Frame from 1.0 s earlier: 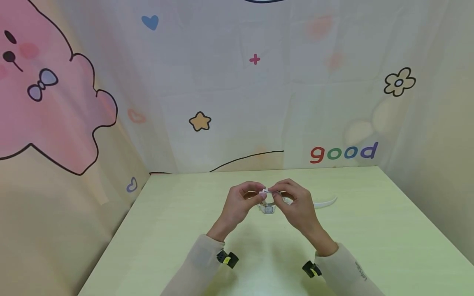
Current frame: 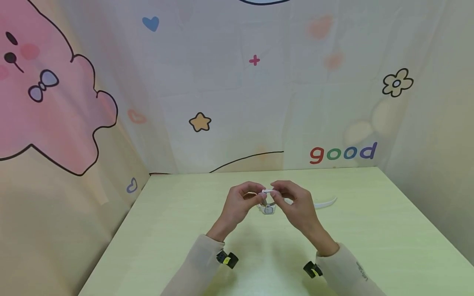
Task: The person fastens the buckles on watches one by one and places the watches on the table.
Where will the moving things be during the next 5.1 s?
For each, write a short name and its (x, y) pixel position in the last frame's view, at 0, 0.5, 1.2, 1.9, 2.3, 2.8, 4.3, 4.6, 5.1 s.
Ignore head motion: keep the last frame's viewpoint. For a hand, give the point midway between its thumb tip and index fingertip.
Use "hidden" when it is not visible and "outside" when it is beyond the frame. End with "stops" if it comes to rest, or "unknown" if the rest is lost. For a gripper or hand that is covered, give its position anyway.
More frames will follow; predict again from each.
white watch with round rose-gold face: (268, 198) (268, 198) (269, 197) (267, 196) (266, 194) (262, 191) (234, 195) (231, 198) (228, 202)
left hand: (266, 190) (266, 189) (267, 189) (264, 188) (263, 187) (258, 184) (233, 189) (230, 192) (227, 195)
right hand: (272, 188) (271, 189) (273, 186) (273, 186) (272, 185) (268, 183) (243, 187) (240, 190) (236, 195)

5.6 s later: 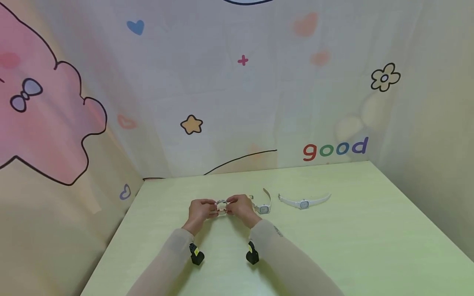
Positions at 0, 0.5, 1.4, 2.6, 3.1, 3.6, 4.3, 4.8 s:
left hand: (220, 200) (220, 203) (223, 195) (240, 187) (247, 189) (250, 192) (254, 196) (256, 200)
right hand: (229, 201) (230, 203) (233, 198) (261, 185) (268, 188) (269, 192) (270, 197) (269, 200)

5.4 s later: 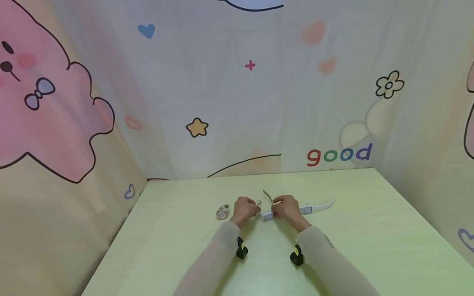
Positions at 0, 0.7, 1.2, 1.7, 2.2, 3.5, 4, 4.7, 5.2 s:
white watch with square face: (267, 216) (267, 215) (267, 212) (265, 211) (265, 210) (265, 204) (264, 203) (264, 206) (263, 210)
left hand: (260, 204) (262, 196) (261, 192) (261, 188) (260, 186) (256, 177) (256, 177) (260, 181) (261, 183)
right hand: (273, 202) (273, 195) (273, 189) (272, 186) (272, 184) (269, 185) (268, 187) stops

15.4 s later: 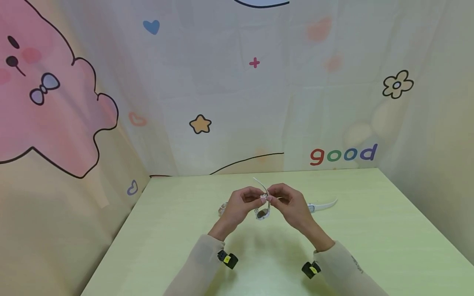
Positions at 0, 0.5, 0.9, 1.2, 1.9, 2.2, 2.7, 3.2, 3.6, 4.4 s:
right hand: (268, 192) (268, 190) (267, 191) (268, 190) (270, 187) (270, 187) (273, 186) (273, 185) (274, 185) (273, 189)

